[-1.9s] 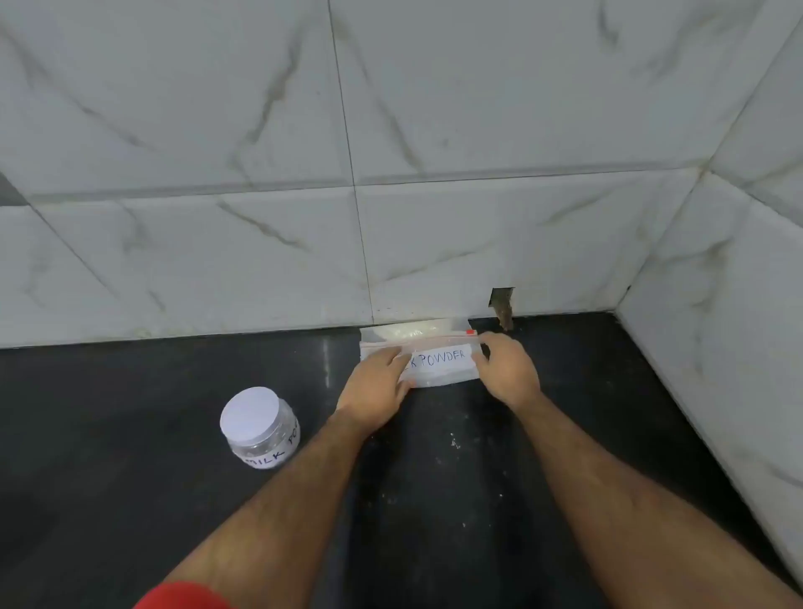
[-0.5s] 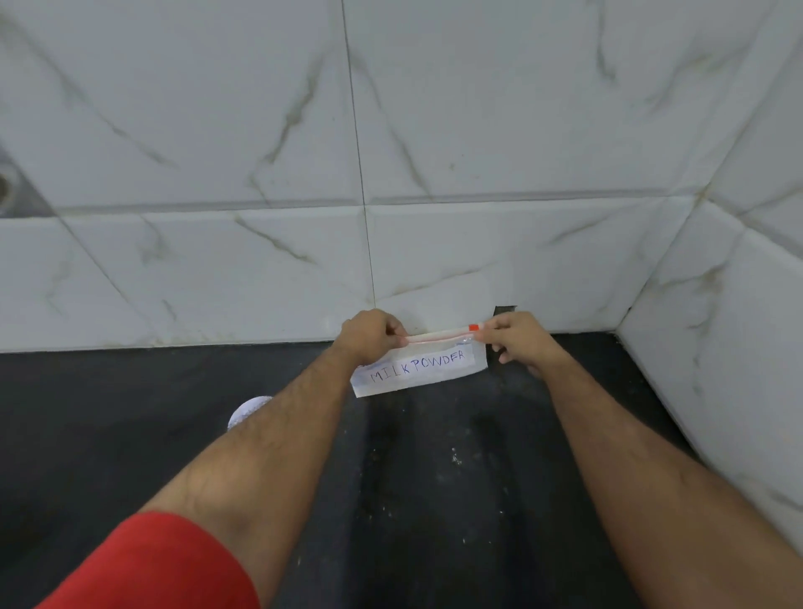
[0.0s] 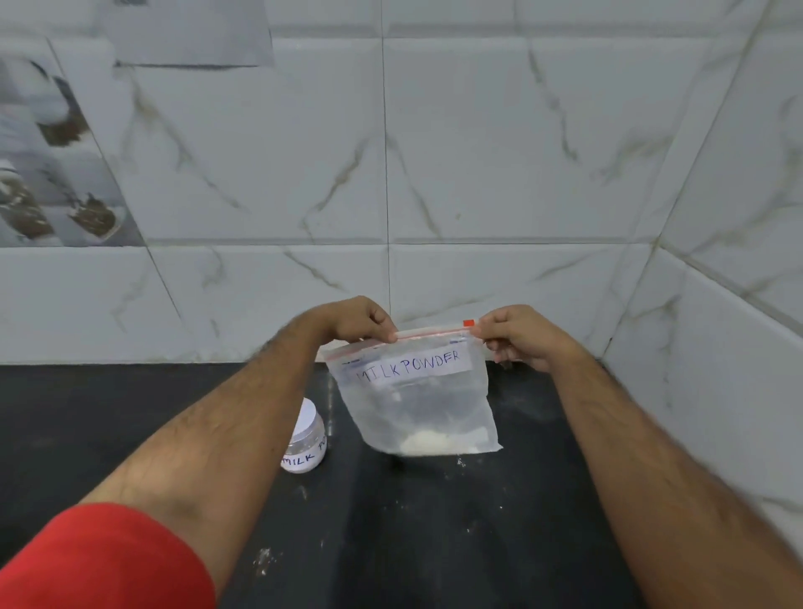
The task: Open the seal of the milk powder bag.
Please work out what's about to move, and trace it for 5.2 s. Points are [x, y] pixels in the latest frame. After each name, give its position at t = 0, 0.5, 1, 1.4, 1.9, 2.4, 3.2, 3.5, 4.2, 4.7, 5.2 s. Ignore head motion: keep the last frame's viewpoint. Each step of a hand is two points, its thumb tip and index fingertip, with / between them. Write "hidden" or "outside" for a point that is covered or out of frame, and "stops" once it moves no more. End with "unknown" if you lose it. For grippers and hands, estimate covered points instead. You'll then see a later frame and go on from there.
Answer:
clear zip bag labelled milk powder: [419, 396] [415, 448] [430, 454] [425, 452] [426, 451] [421, 451] [418, 454] [420, 453] [432, 448] [427, 392] [444, 417]
left hand: [394, 342]/[393, 344] [403, 369]/[403, 373] [469, 362]/[469, 362] [469, 360]/[468, 366] [456, 366]/[451, 374] [434, 367]/[427, 375] [420, 371]/[416, 377] [403, 372]/[396, 376] [368, 371]/[362, 375] [360, 320]/[349, 314] [411, 354]/[413, 367]
right hand: [470, 334]/[476, 336] [476, 372]/[477, 373] [475, 366]/[476, 370] [474, 362]/[476, 369] [479, 366]/[480, 374] [486, 367]/[484, 373] [461, 364]/[455, 374] [474, 364]/[465, 374] [493, 366]/[482, 377] [474, 344]/[467, 353] [465, 375]/[461, 383]

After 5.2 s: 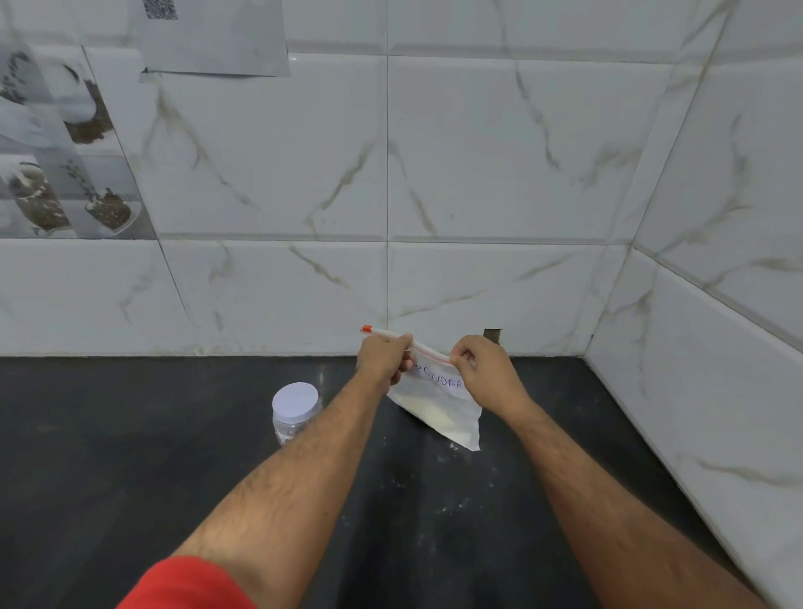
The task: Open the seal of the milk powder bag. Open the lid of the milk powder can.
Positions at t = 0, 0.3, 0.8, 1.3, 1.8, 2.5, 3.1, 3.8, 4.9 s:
clear zip bag labelled milk powder: [439, 396] [439, 396] [439, 399] [437, 396] [426, 417] [465, 399] [479, 409] stops
left hand: [408, 339]/[410, 351] [407, 349]/[409, 356] [414, 345]/[414, 358] [413, 338]/[416, 351] [419, 356]/[421, 363] [418, 339]/[408, 343] [454, 348]/[436, 355] [424, 351]/[415, 359] [287, 398]/[292, 396]
right hand: [458, 358]/[454, 364] [457, 358]/[455, 363] [454, 358]/[451, 366] [448, 355]/[446, 357] [438, 363]/[450, 375] [517, 348]/[508, 350] [517, 364]/[521, 373] [480, 314]/[484, 306] [294, 448]/[317, 410]

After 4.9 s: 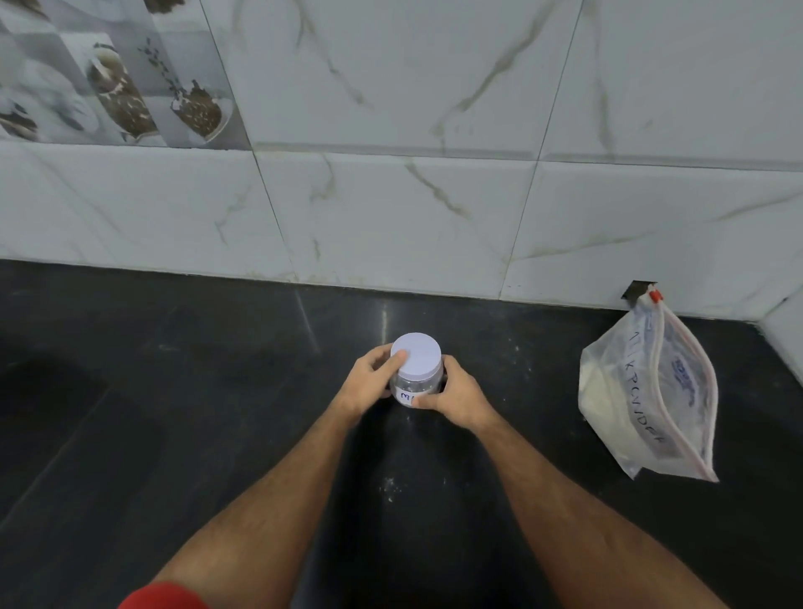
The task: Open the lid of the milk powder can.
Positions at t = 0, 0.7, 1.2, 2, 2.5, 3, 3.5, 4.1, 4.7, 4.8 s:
small clear labelled jar: [417, 384] [458, 390] [481, 406] [489, 396] [480, 404] [491, 406] stops
white round jar lid: [417, 354] [455, 337] [496, 350] [488, 342] [479, 355] [487, 359] stops
left hand: [406, 353]/[407, 348] [454, 311]/[457, 317] [512, 344]/[510, 324] [486, 327]/[494, 307] [494, 347]/[492, 314] [488, 374]/[481, 325] [477, 362]/[472, 320] [486, 366]/[480, 325] [497, 366]/[491, 333] [488, 374]/[487, 339]
right hand: [411, 405]/[430, 363] [442, 402]/[455, 367] [461, 402]/[475, 365] [459, 401]/[487, 354] [454, 412]/[494, 357] [463, 418]/[512, 361] [465, 419]/[514, 361] [463, 421]/[510, 362] [458, 427]/[507, 366] [463, 423]/[509, 362]

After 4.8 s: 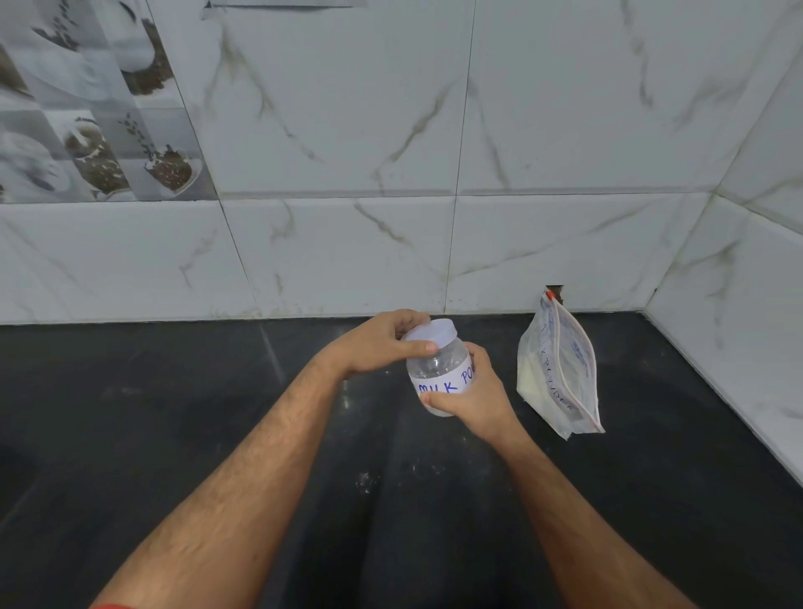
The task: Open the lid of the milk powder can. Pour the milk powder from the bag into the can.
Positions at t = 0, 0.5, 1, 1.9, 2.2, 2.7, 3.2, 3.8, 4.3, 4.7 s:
small clear labelled jar: [440, 374] [431, 388] [452, 391] [453, 421] [418, 407] [400, 399] [412, 398] stops
white round jar lid: [430, 334] [421, 349] [375, 385] [362, 433] [366, 433] stops
left hand: [434, 349]/[431, 327] [446, 355]/[441, 330] [383, 366]/[387, 371] [352, 415]/[348, 400] [371, 423]/[388, 399] [371, 421]/[383, 393] [387, 357]/[395, 336] [552, 333]/[536, 328] [547, 337]/[544, 337] [507, 324]/[510, 315]
right hand: [421, 397]/[452, 345] [412, 414]/[442, 358] [432, 418]/[467, 367] [434, 451]/[468, 403] [408, 437]/[432, 394] [392, 433]/[415, 386] [455, 377]/[456, 343] [580, 331]/[598, 336] [607, 332]/[594, 331] [619, 296]/[598, 296]

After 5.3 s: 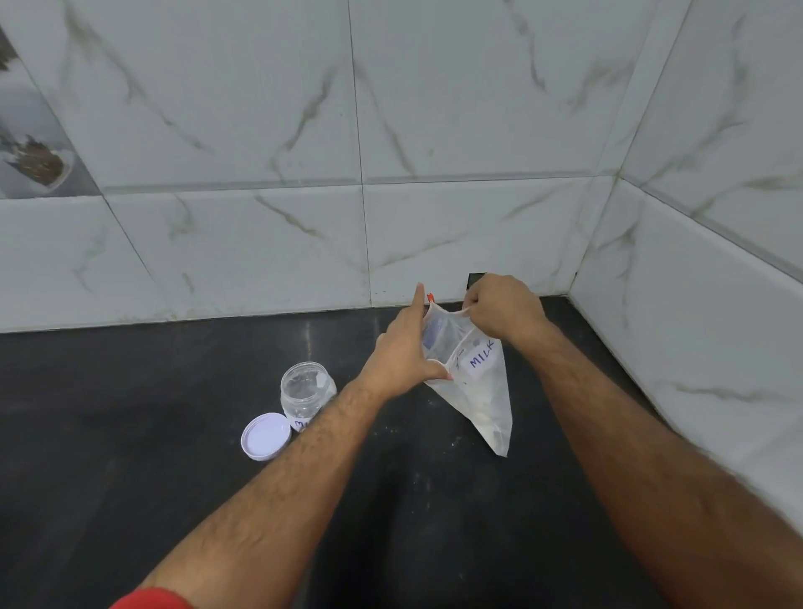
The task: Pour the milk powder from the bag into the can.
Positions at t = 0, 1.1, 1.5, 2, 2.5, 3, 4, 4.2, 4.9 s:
clear zip bag labelled milk powder: [473, 374] [464, 379] [461, 369] [447, 321] [424, 310] [408, 315] [405, 314] [408, 314] [427, 321]
left hand: [460, 378]/[421, 284] [438, 350]/[425, 340] [425, 336]/[411, 349] [438, 267]/[422, 266] [371, 257]/[359, 262] [336, 287]/[342, 293] [327, 312]/[326, 301] [328, 309]/[328, 302] [428, 272]/[416, 275]
right hand: [480, 306]/[466, 313] [463, 324]/[468, 334] [482, 279]/[484, 294] [480, 360]/[468, 374] [476, 310]/[469, 301] [470, 286]/[478, 294] [471, 275]/[463, 276] [474, 281]/[463, 280] [472, 330]/[466, 362]

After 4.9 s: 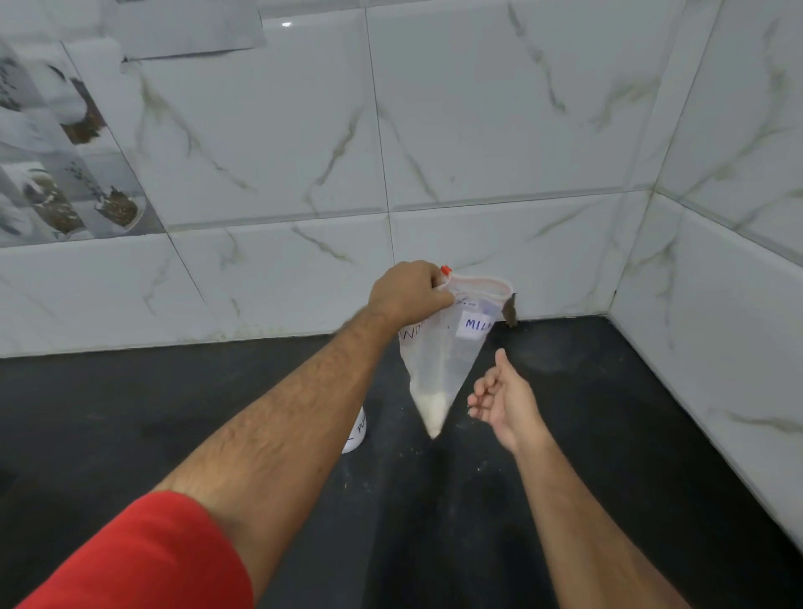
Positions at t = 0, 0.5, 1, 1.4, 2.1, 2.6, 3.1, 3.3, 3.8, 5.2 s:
clear zip bag labelled milk powder: [445, 343] [479, 309] [397, 322] [374, 334] [357, 339] [340, 345] [325, 346] [333, 344] [337, 346] [312, 346]
left hand: [445, 294]/[433, 298] [482, 274]/[466, 276] [345, 311]/[339, 329] [322, 360]/[322, 352] [320, 380]/[313, 389] [318, 388]/[317, 402] [316, 391]/[316, 397] [316, 393]/[317, 397] [318, 394]/[321, 402] [317, 392]/[325, 396]
right hand: [493, 352]/[487, 384] [512, 361]/[446, 363] [473, 320]/[461, 310] [453, 301]/[440, 304] [412, 290]/[400, 291] [377, 282]/[380, 282] [349, 272]/[368, 275] [391, 270]/[391, 275] [423, 295]/[371, 291] [337, 328]/[302, 335]

